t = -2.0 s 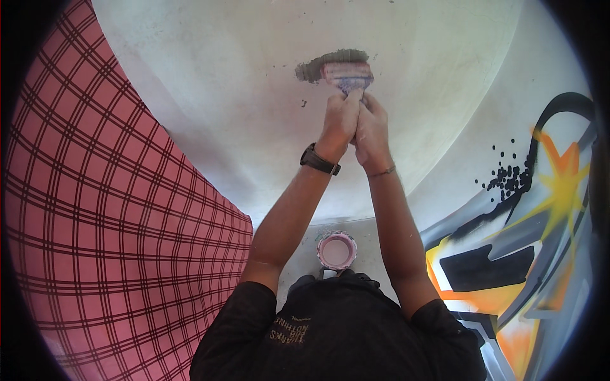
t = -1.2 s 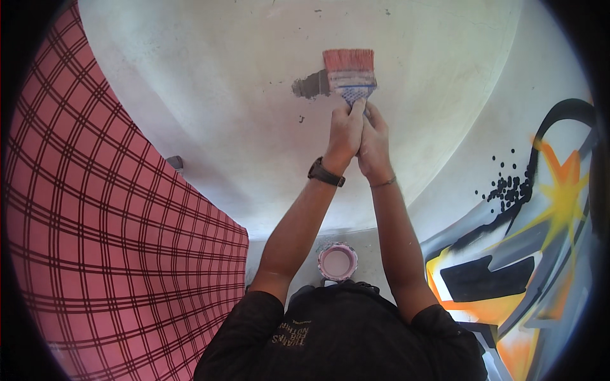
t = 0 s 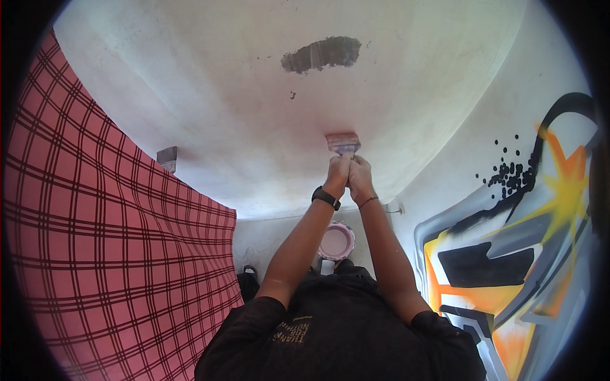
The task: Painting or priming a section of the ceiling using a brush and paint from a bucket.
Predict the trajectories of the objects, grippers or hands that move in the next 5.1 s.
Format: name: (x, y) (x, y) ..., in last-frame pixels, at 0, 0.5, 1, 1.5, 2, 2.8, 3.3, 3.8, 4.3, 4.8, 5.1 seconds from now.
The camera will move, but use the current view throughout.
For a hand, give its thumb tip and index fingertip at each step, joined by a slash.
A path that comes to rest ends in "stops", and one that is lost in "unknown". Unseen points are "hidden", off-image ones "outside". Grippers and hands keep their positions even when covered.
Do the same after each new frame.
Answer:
wide paintbrush with red bristles and blue handle: (344, 147) (361, 41) (378, 65) (372, 150) (379, 115) (427, 8) (385, 111) (371, 130) (379, 17) (357, 62) (345, 159)
left hand: (351, 152)/(356, 162) (375, 58)/(384, 73) (388, 86)/(392, 100) (377, 161)/(381, 169) (384, 122)/(389, 128) (440, 27)/(443, 39) (391, 129)/(394, 139) (379, 140)/(385, 151) (392, 35)/(402, 49) (367, 87)/(375, 99) (351, 169)/(356, 178)
right hand: (349, 159)/(344, 156) (375, 69)/(365, 62) (388, 96)/(382, 85) (375, 166)/(371, 164) (383, 130)/(377, 129) (436, 35)/(423, 27) (392, 134)/(386, 128) (378, 145)/(372, 144) (392, 44)/(378, 38) (367, 95)/(361, 85) (350, 175)/(346, 173)

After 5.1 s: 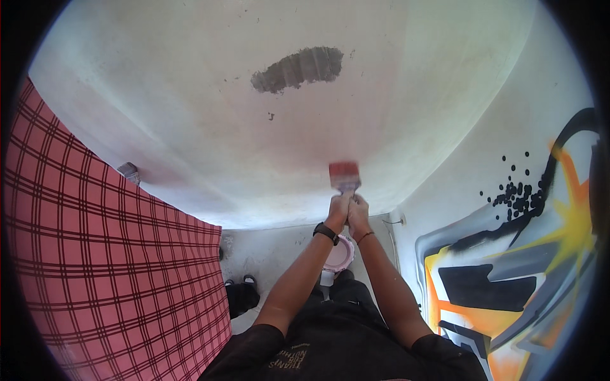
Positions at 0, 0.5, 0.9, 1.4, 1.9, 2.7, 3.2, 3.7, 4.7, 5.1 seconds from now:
wide paintbrush with red bristles and blue handle: (345, 179) (317, 127) (300, 108) (317, 186) (293, 114) (268, 60) (311, 162) (323, 144) (339, 113) (337, 178)
left hand: (351, 190)/(356, 199) (322, 152)/(334, 148) (310, 137)/(322, 143) (322, 194)/(328, 201) (299, 128)/(312, 136) (285, 84)/(301, 96) (316, 179)/(323, 184) (328, 155)/(336, 167) (348, 135)/(357, 146) (343, 185)/(349, 194)
right hand: (349, 196)/(345, 193) (324, 152)/(319, 147) (311, 146)/(307, 133) (321, 199)/(317, 197) (301, 136)/(293, 131) (286, 98)/(282, 87) (316, 185)/(315, 178) (327, 163)/(321, 160) (348, 143)/(344, 135) (341, 190)/(337, 188)

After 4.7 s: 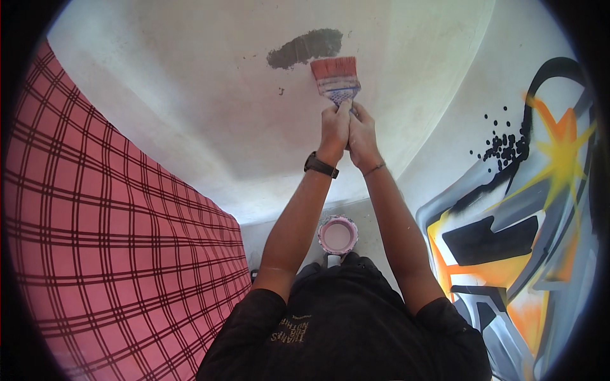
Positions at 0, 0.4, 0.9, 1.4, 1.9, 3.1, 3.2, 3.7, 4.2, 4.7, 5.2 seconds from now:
wide paintbrush with red bristles and blue handle: (337, 83) (338, 148) (308, 61) (281, 12) (306, 112) (258, 25) (266, 50) (303, 155) (292, 99) (288, 47) (319, 126)
left hand: (348, 101)/(356, 110) (344, 154)/(351, 162) (322, 73)/(331, 81) (300, 30)/(311, 40) (314, 129)/(323, 136) (270, 47)/(285, 45) (276, 71)/(290, 76) (311, 161)/(317, 169) (302, 112)/(313, 119) (301, 69)/(314, 77) (326, 140)/(334, 147)
right hand: (349, 107)/(343, 102) (343, 159)/(339, 158) (322, 82)/(312, 82) (297, 41)/(289, 38) (315, 134)/(311, 131) (271, 56)/(265, 51) (279, 80)/(274, 74) (309, 167)/(306, 163) (303, 118)/(298, 112) (301, 79)/(298, 70) (327, 146)/(323, 141)

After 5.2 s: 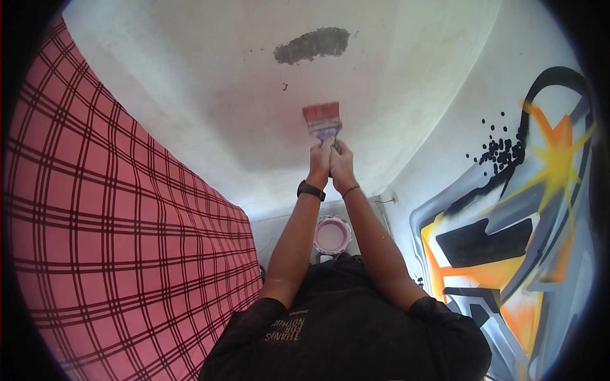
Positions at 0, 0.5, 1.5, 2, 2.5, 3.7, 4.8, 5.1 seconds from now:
wide paintbrush with red bristles and blue handle: (323, 123) (324, 125) (336, 35) (337, 123) (326, 132) (288, 74) (288, 79) (276, 15)
left hand: (329, 137)/(337, 145) (331, 135)/(336, 137) (350, 56)/(357, 66) (345, 139)/(350, 146) (332, 139)/(339, 149) (300, 95)/(310, 101) (297, 90)/(305, 89) (288, 24)/(298, 25)
right hand: (330, 143)/(326, 138) (330, 139)/(325, 137) (350, 65)/(344, 58) (344, 144)/(341, 140) (331, 146)/(327, 145) (302, 102)/(297, 95) (298, 99)/(289, 98) (287, 37)/(279, 37)

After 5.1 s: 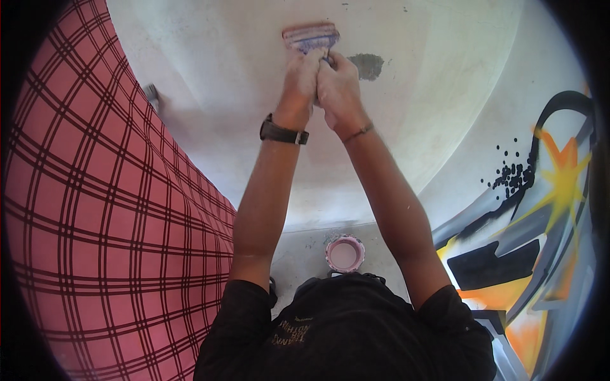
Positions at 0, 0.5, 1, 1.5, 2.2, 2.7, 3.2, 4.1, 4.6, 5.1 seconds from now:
wide paintbrush with red bristles and blue handle: (311, 40) (309, 44) (324, 148) (335, 184) (345, 74) (377, 21) (367, 114) (368, 139) (400, 35) (383, 93)
left hand: (321, 49)/(330, 50) (318, 64)/(327, 65) (329, 162)/(335, 169) (336, 189)/(341, 195) (349, 89)/(361, 93) (378, 34)/(390, 47) (369, 132)/(378, 141) (368, 149)/(375, 160) (399, 40)/(408, 49) (386, 112)/(392, 121)
right hand: (320, 61)/(312, 60) (319, 74)/(314, 69) (328, 168)/(327, 163) (335, 195)/(331, 194) (352, 95)/(345, 91) (384, 46)/(375, 42) (373, 141)/(370, 134) (371, 154)/(364, 152) (404, 48)/(393, 44) (388, 118)/(383, 112)

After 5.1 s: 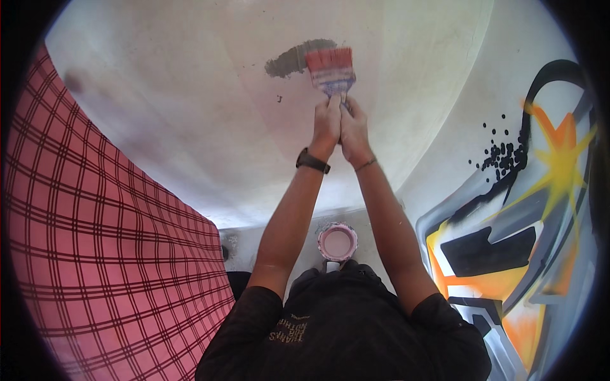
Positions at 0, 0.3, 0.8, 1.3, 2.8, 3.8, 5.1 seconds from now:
wide paintbrush with red bristles and blue handle: (332, 74) (336, 133) (338, 137) outside (353, 53) (350, 133) outside
left hand: (337, 94)/(346, 103) (338, 147)/(346, 154) (340, 145)/(348, 152) (332, 8)/(348, 20) (356, 71)/(366, 87) (356, 146)/(363, 155) (346, 19)/(359, 35)
right hand: (340, 101)/(334, 94) (340, 151)/(337, 147) (341, 148)/(335, 147) (337, 17)/(327, 16) (360, 81)/(354, 77) (357, 154)/(354, 149) (350, 30)/(343, 22)

